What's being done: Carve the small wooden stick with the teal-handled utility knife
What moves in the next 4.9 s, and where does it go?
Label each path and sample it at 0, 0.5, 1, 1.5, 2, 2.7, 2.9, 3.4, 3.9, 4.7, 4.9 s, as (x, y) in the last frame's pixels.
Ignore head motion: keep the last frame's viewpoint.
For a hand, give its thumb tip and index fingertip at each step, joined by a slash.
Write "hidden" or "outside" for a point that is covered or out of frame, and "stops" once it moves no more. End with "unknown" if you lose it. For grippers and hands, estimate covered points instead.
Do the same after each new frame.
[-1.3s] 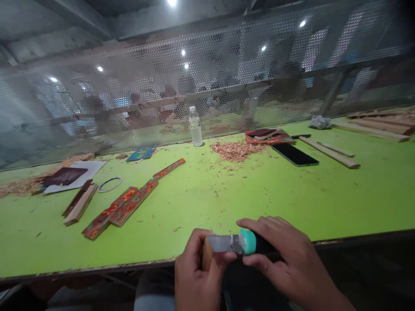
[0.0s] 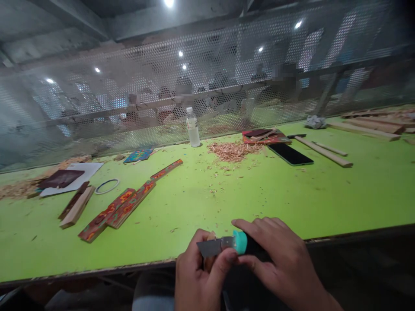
teal and black utility knife: (240, 243) (237, 232) (246, 230) (241, 244) (238, 240) (241, 227) (245, 226) (238, 240) (236, 238) (238, 234) (236, 236)
small wooden stick: (209, 262) (208, 254) (206, 250) (210, 262) (207, 260) (205, 247) (205, 248) (208, 257) stops
left hand: (232, 243)/(218, 261) (223, 235)/(221, 256) (215, 240)/(217, 242) (233, 250)/(222, 252) (226, 239)/(219, 246) (216, 235)/(213, 235) (218, 234)/(217, 239) (227, 241)/(223, 242) (222, 235)/(219, 238) (223, 237)/(221, 238) (220, 237)/(218, 230)
right hand: (235, 259)/(234, 225) (231, 244)/(234, 220) (239, 243)/(239, 220) (237, 259)/(236, 229) (232, 253)/(235, 227) (235, 236)/(237, 218) (238, 238)/(240, 218) (234, 251)/(234, 230) (232, 249)/(233, 226) stops

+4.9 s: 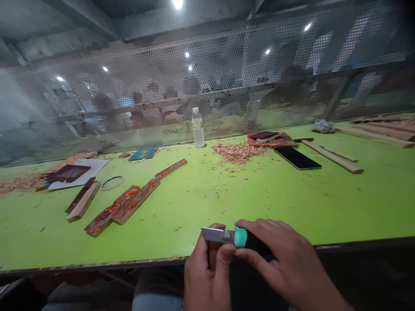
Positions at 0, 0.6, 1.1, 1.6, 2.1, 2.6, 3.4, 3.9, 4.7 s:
teal and black utility knife: (241, 238) (240, 236) (249, 232) (249, 251) (246, 240) (250, 251) (249, 239) (247, 252) (245, 249)
small wooden stick: (213, 255) (211, 254) (217, 256) (221, 271) (218, 262) (221, 271) (216, 259) (219, 268) (217, 267)
left hand: (225, 238)/(222, 231) (224, 232)/(224, 248) (235, 245)/(229, 267) (245, 254)/(230, 276) (242, 241)/(239, 255) (247, 258)/(230, 276) (243, 245)/(236, 264) (249, 258)/(227, 270) (241, 245)/(236, 268)
right hand: (237, 247)/(238, 228) (235, 242)/(238, 223) (246, 242)/(243, 223) (248, 266)/(240, 235) (245, 252)/(242, 228) (250, 267)/(243, 237) (244, 249)/(242, 225) (247, 265)/(240, 238) (244, 260)/(240, 233)

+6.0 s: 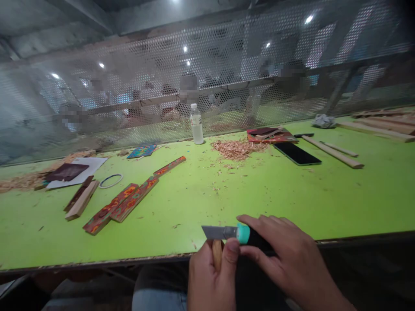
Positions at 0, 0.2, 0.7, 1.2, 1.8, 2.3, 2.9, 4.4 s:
teal and black utility knife: (243, 233) (249, 230) (256, 233) (249, 251) (248, 246) (248, 230) (277, 237) (283, 235)
small wooden stick: (217, 255) (217, 256) (215, 257) (224, 249) (224, 265) (221, 257) (223, 274) (229, 272)
left hand: (233, 236)/(231, 262) (237, 240)/(224, 270) (246, 252)/(228, 268) (259, 263)/(236, 270) (250, 245)/(237, 269) (240, 241)/(234, 268) (255, 271)/(231, 287) (212, 231)/(238, 258)
right hand: (241, 245)/(239, 221) (244, 240)/(242, 219) (250, 244)/(247, 224) (251, 267)/(242, 237) (248, 258)/(242, 231) (245, 239)/(243, 218) (274, 257)/(262, 226) (281, 256)/(263, 227)

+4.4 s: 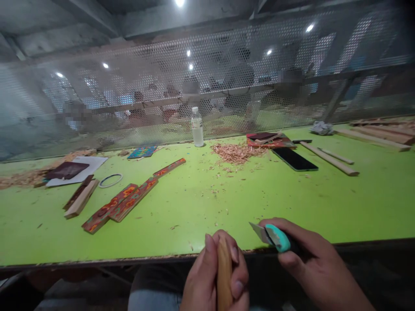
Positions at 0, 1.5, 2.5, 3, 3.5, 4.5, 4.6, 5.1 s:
teal and black utility knife: (278, 238) (248, 256) (245, 251) (244, 252) (243, 250) (253, 252) (250, 258) (250, 259)
small wooden stick: (224, 273) (217, 256) (210, 268) (214, 265) (212, 268) (212, 267) (215, 273) (220, 258)
left hand: (210, 232)/(234, 260) (248, 262)/(225, 279) (242, 257)/(220, 270) (243, 253)/(221, 277) (243, 253)/(220, 278) (247, 266)/(225, 270) (256, 279)/(226, 271) (253, 266)/(228, 281)
right hand: (275, 259)/(259, 230) (246, 272)/(239, 239) (244, 262)/(240, 236) (242, 264)/(239, 235) (241, 258)/(239, 235) (249, 265)/(245, 238) (249, 274)/(243, 242) (249, 274)/(240, 241)

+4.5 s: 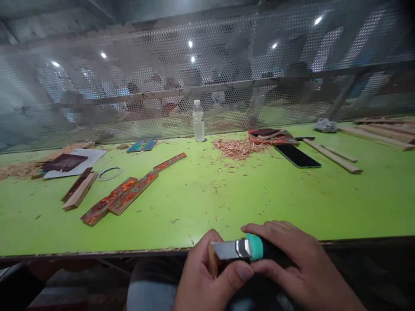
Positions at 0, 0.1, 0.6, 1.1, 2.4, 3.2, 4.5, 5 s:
teal and black utility knife: (254, 247) (251, 252) (251, 254) (249, 247) (255, 234) (250, 249) (248, 247) (246, 243)
small wooden stick: (213, 261) (216, 267) (220, 252) (218, 265) (219, 255) (220, 245) (217, 241) (216, 257)
left hand: (250, 261)/(225, 263) (259, 274)/(227, 265) (255, 261)/(228, 274) (246, 247)/(232, 273) (238, 248)/(230, 244) (250, 255)/(225, 270) (249, 249)/(225, 266) (236, 241)/(230, 260)
right hand: (250, 259)/(246, 233) (250, 268)/(244, 237) (250, 268)/(241, 236) (246, 256)/(241, 226) (250, 247)/(246, 221) (250, 267)/(242, 234) (246, 259)/(240, 231) (245, 251)/(241, 225)

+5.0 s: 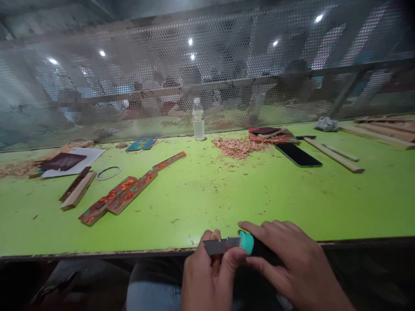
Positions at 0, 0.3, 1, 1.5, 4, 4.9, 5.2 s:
teal and black utility knife: (246, 243) (259, 229) (246, 239) (255, 219) (239, 210) (242, 236) (240, 234)
small wooden stick: (216, 257) (216, 252) (215, 254) (215, 248) hidden (215, 254) (214, 251)
left hand: (236, 241)/(230, 261) (240, 240)/(219, 268) (230, 236)/(226, 244) (229, 230)/(224, 260) unknown
right hand: (245, 252)/(242, 225) (253, 239)/(249, 217) (243, 251)/(242, 225) (250, 229)/(249, 210) (252, 219)/(250, 201) (246, 247)/(236, 224) (243, 244)/(234, 220)

